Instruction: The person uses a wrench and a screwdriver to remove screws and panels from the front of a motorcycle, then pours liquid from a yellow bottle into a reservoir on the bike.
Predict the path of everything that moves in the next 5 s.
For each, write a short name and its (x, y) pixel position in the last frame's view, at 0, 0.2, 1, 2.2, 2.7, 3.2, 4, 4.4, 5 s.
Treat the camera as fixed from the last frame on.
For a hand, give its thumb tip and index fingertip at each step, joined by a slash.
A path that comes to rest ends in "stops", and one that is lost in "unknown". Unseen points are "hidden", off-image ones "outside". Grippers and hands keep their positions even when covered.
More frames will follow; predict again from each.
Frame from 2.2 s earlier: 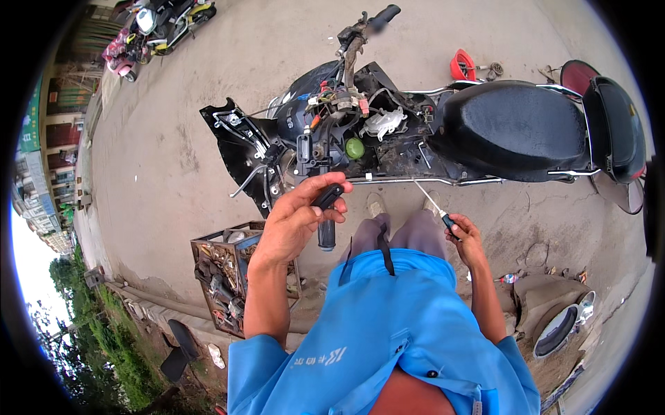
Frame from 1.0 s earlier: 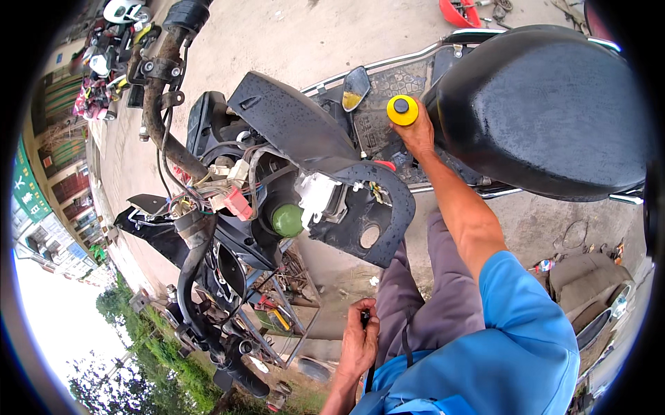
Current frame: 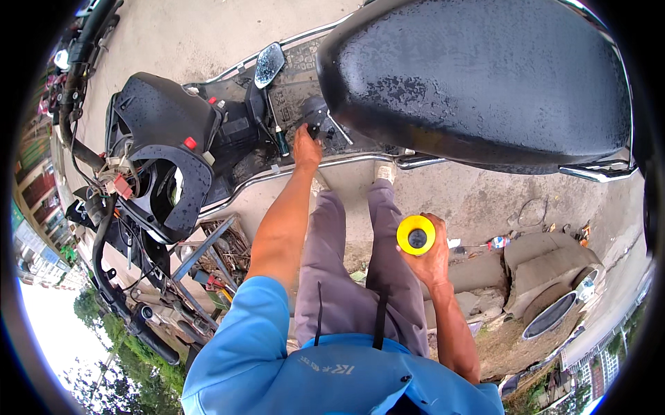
yellow plastic bottle: (416, 236) (402, 231) (169, 337) (97, 211) (91, 204) (89, 197) stops
round black bottle cap: (417, 239) (399, 232) (142, 350) (149, 304) (154, 307) (157, 308) stops
left hand: (315, 140)/(307, 127) (332, 175)/(326, 156) (174, 356)/(146, 336) (152, 304)/(151, 288) (158, 308)/(157, 292) (161, 309)/(158, 293) stops
right hand: (399, 248)/(424, 215) (388, 247)/(411, 209) (215, 330)/(140, 316) (125, 202)/(81, 188) (118, 193)/(80, 187) (112, 183)/(80, 182) stops

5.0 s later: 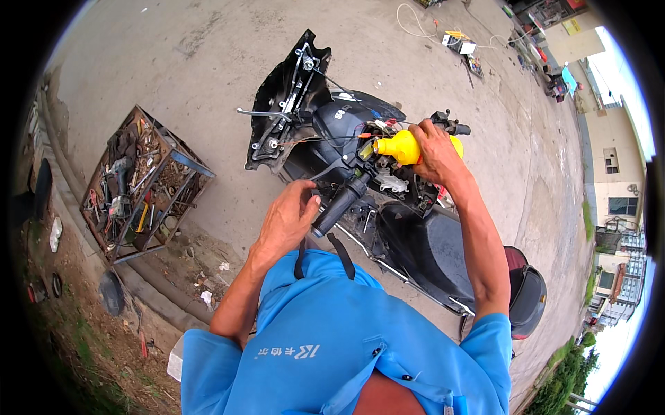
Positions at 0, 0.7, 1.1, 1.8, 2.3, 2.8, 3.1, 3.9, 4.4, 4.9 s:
yellow plastic bottle: (415, 147) (405, 147) (429, 196) (411, 260) (418, 267) (413, 268) (418, 269) stops
round black bottle cap: (315, 192) (324, 184) (427, 194) (433, 256) (428, 253) (422, 254) (429, 255) (432, 258) stops
black brake lever: (329, 168) (329, 168) (329, 168) (329, 168) (317, 168) (318, 165) (316, 164) (318, 162) (320, 171) (319, 165)
left hand: (316, 198)/(311, 185) (327, 193)/(322, 175) (416, 203)/(432, 177) (408, 262)/(437, 238) (317, 197)/(288, 164) (316, 196)/(292, 168) (319, 193)/(286, 162) (322, 191)/(289, 162) (325, 195)/(300, 174) (323, 191)/(294, 167)
right hand: (416, 164)/(409, 130) (410, 167)/(408, 132) (414, 215)/(426, 175) (399, 280)/(412, 248) (407, 282)/(420, 257) (401, 284)/(415, 256) (406, 284)/(420, 258) stops

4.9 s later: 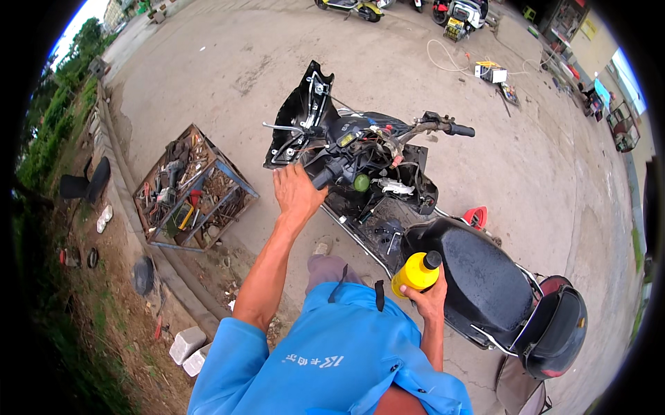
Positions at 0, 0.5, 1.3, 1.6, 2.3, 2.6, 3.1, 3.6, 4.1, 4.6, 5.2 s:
left hand: (324, 188)/(299, 164) (323, 184)/(294, 156) (323, 183)/(294, 156) (324, 187)/(299, 165) (323, 187)/(299, 164) (324, 192)/(307, 179) (323, 186)/(300, 167) (323, 185)/(294, 156) (324, 190)/(306, 179) (324, 188)/(295, 160) (322, 185)/(296, 156)

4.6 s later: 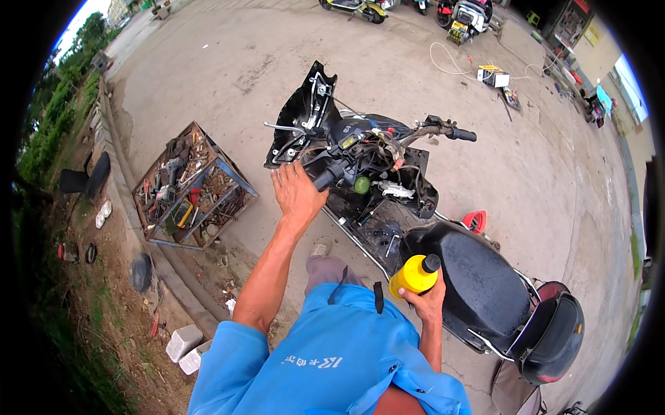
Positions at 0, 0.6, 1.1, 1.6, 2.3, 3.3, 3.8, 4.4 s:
left hand: (324, 190)/(295, 161) (322, 186)/(296, 157) (323, 189)/(309, 182) (323, 187)/(295, 160) (324, 188)/(292, 157) (324, 189)/(296, 160) (320, 184)/(297, 159) (324, 191)/(307, 180)

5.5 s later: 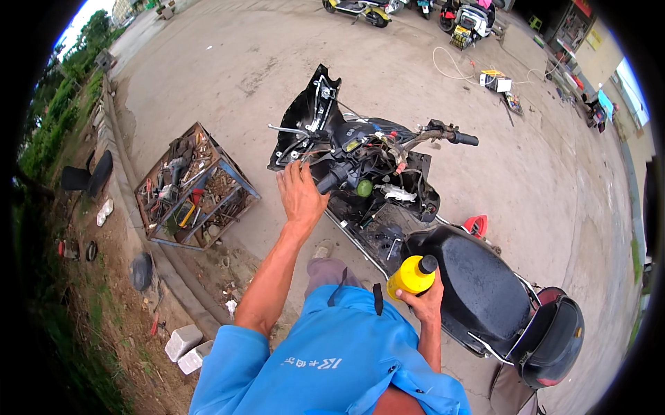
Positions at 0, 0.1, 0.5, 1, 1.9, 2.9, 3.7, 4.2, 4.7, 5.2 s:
left hand: (323, 189)/(306, 167) (325, 189)/(300, 159) (326, 195)/(308, 179) (325, 191)/(297, 159) (326, 191)/(298, 162) (324, 193)/(308, 180) (325, 191)/(305, 170) (325, 190)/(299, 158) (326, 197)/(311, 182) (325, 191)/(303, 169)

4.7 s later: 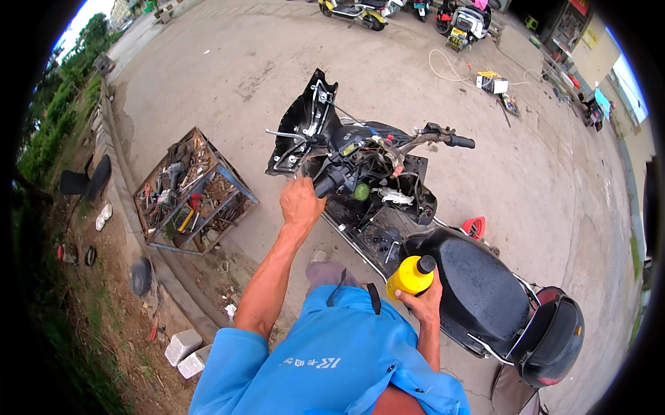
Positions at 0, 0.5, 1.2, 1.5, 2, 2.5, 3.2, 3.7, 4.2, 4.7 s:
yellow plastic bottle: (412, 277) (414, 277) (412, 276) (412, 276) (412, 276) (411, 274) (408, 275) (408, 274) (402, 272) (401, 253)
round black bottle cap: (426, 265) (429, 266) (428, 264) (426, 263) (428, 263) (426, 261) (423, 262) (423, 262) (417, 260) (415, 242)
left hand: (325, 201)/(311, 186) (325, 194)/(303, 173) (326, 193)/(298, 167) (325, 196)/(311, 188) (327, 195)/(297, 165) (326, 198)/(309, 182) (327, 196)/(299, 166) (327, 198)/(309, 178) (327, 198)/(299, 168) (328, 207)/(312, 187)
right hand: (395, 291)/(414, 267) (397, 292)/(416, 268) (396, 291)/(415, 267) (395, 291)/(414, 266) (396, 291)/(415, 266) (394, 289)/(413, 265) (392, 290)/(412, 265) (391, 290)/(410, 266) (387, 288)/(403, 263) (386, 270)/(402, 243)

